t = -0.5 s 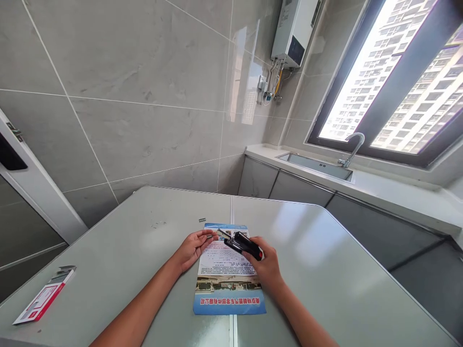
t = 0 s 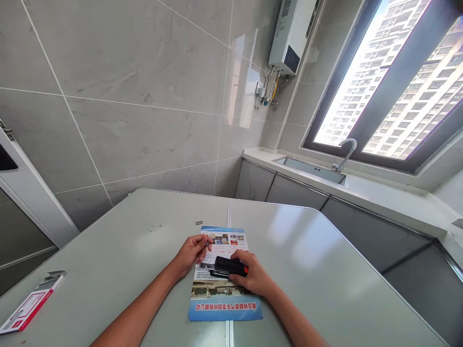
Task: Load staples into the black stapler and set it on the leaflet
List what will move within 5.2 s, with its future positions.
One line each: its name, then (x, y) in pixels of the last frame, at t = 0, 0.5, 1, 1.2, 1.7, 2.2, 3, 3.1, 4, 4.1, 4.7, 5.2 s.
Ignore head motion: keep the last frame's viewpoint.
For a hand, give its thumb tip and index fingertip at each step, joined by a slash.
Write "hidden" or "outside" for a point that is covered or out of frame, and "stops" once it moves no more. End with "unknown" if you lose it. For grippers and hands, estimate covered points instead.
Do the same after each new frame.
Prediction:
strip of staples: hidden (215, 249) (218, 251) (219, 251) (220, 251) (221, 253) (221, 252) (227, 250) (259, 233) (259, 234) (261, 234) (262, 231)
left hand: (209, 237)/(212, 243) (213, 246)/(220, 242) (215, 250)/(222, 247) (217, 252)/(223, 248) (218, 253)/(223, 246) (218, 254)/(222, 246) (219, 254)/(221, 245) (214, 246)/(217, 241) (198, 241)/(205, 231) (198, 241)/(205, 231) (196, 236)/(200, 233) (201, 234)/(204, 234)
right hand: (233, 278)/(232, 264) (234, 286)/(236, 274) (231, 287)/(223, 256) (231, 287)/(223, 257) (229, 287)/(221, 257) (230, 280)/(221, 259) (232, 274)/(222, 258) (237, 265)/(230, 250) (263, 247)/(257, 236) (263, 247)/(257, 236) (265, 245)/(258, 238) (256, 245)/(252, 244)

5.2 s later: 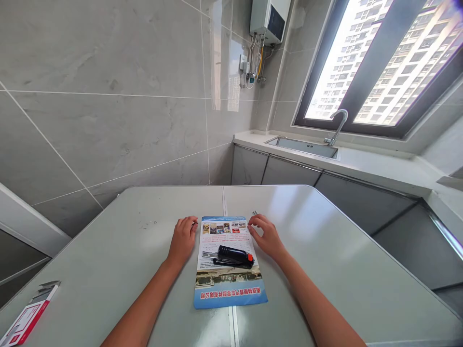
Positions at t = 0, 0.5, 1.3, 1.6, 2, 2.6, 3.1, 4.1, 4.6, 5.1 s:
black stapler: (234, 257) (233, 252) (235, 247) (233, 249) (234, 247) (236, 257) (256, 225) (258, 238) (255, 235) (251, 237)
strip of staples: (196, 223) (206, 229) hidden hidden hidden hidden hidden hidden hidden hidden
left hand: (196, 225)/(199, 224) (204, 233)/(212, 225) (217, 243)/(218, 244) (218, 244)/(219, 245) (220, 248)/(222, 245) (220, 253)/(219, 253) (208, 234)/(207, 232) (224, 251)/(225, 239) (226, 256)/(227, 243) (226, 256)/(226, 243)
right hand: (252, 229)/(247, 227) (233, 257)/(226, 243) (236, 253)/(230, 240) (235, 253)/(230, 240) (235, 253)/(230, 240) (236, 262)/(230, 249) (255, 229)/(254, 218) (253, 243)/(249, 237) (247, 239)/(241, 227) (246, 239)/(238, 231)

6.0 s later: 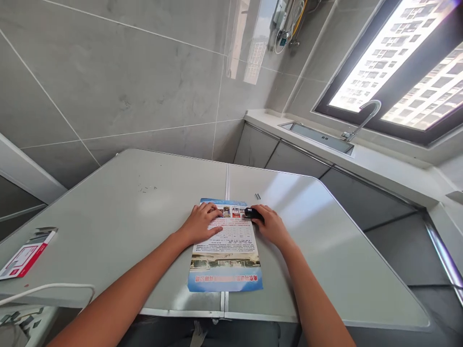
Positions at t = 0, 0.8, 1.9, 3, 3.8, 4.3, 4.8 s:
black stapler: (253, 214) (218, 236) (183, 240) stops
blue and white leaflet: (225, 240) (225, 240) (270, 247) (240, 255) (188, 245) stops
strip of staples: (258, 196) (258, 196) (258, 196) (258, 196) (258, 196) (258, 196) (244, 194)
left hand: (221, 229)/(222, 217) (202, 197)/(203, 202) (237, 204)/(236, 201) (214, 207)/(214, 212) (175, 201)/(178, 203) (189, 201)/(192, 202) (189, 201)/(193, 202)
right hand: (256, 218)/(249, 210) (220, 244)/(216, 234) (247, 271)/(248, 276) (212, 300)/(220, 310) (141, 303)/(148, 304) (258, 203)/(259, 201) (244, 194)/(242, 195)

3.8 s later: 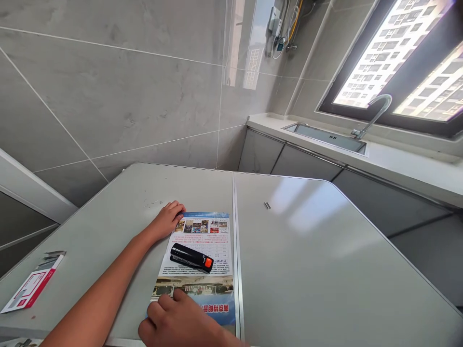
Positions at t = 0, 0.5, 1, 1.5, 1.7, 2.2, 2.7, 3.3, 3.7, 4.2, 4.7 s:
strip of staples: (267, 205) (267, 205) (253, 204) (210, 194) stops
left hand: (181, 215)/(185, 216) (196, 214)/(199, 215) (196, 215)/(200, 215) (196, 214)/(199, 216) (195, 214)/(199, 217) (195, 213)/(198, 216) (196, 213)/(198, 217) (196, 213)/(199, 218) (196, 213)/(199, 217) (196, 214)/(200, 215) (195, 213)/(199, 212)
right hand: (149, 335)/(157, 336) (269, 214)/(270, 211) (253, 204)/(251, 204) (213, 197)/(208, 195) (211, 196)/(209, 195) (230, 209)/(229, 208) (228, 210)/(229, 212) (228, 211)/(228, 212) (228, 213)/(225, 212) (226, 214)/(218, 210) (234, 202)/(240, 212)

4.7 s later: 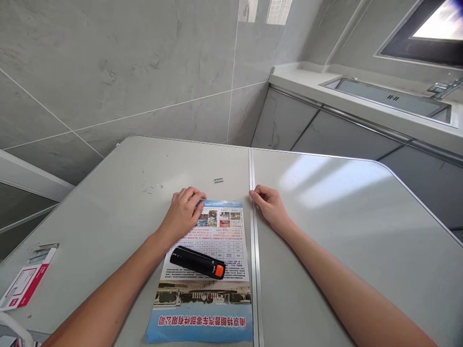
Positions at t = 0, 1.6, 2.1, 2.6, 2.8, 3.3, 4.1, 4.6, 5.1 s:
black stapler: (198, 262) (198, 262) (198, 262) (198, 262) (198, 262) (198, 262) (198, 262) (252, 244) (260, 226)
blue and white leaflet: (206, 264) (206, 264) (206, 264) (206, 264) (206, 264) (235, 266) (256, 272) (262, 257) (255, 253)
left hand: (201, 202)/(206, 201) (201, 202)/(204, 203) (197, 204)/(202, 206) (195, 204)/(204, 207) (198, 204)/(207, 207) (221, 205)/(229, 208) (227, 205)/(232, 204) (227, 211)/(235, 201) (220, 216)/(238, 210)

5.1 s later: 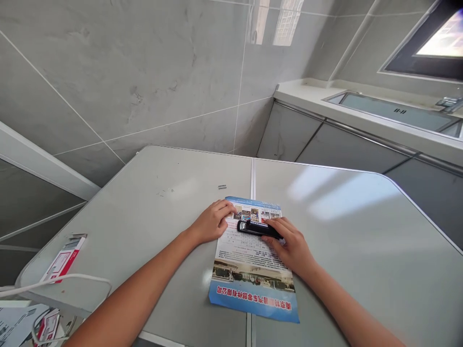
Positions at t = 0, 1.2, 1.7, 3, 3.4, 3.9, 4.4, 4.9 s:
black stapler: (259, 229) (260, 228) (260, 229) (262, 232) (262, 234) (266, 234) (259, 246) (255, 245)
strip of staples: hidden hidden hidden (238, 211) (233, 213) (232, 219) (234, 212) (244, 224)
left hand: (223, 219)/(239, 214) (239, 233)/(234, 225) (240, 235)/(236, 226) (239, 217)/(244, 214) (239, 221)/(245, 213) (229, 202)/(235, 201) (239, 214)/(243, 216) (245, 225)/(248, 228)
right hand: (265, 235)/(262, 223) (289, 223)/(282, 238) (286, 223)/(296, 243) (275, 241)/(262, 239) (271, 243)/(256, 246) (268, 239)/(270, 229) (259, 252)/(264, 244) (259, 254)/(250, 231)

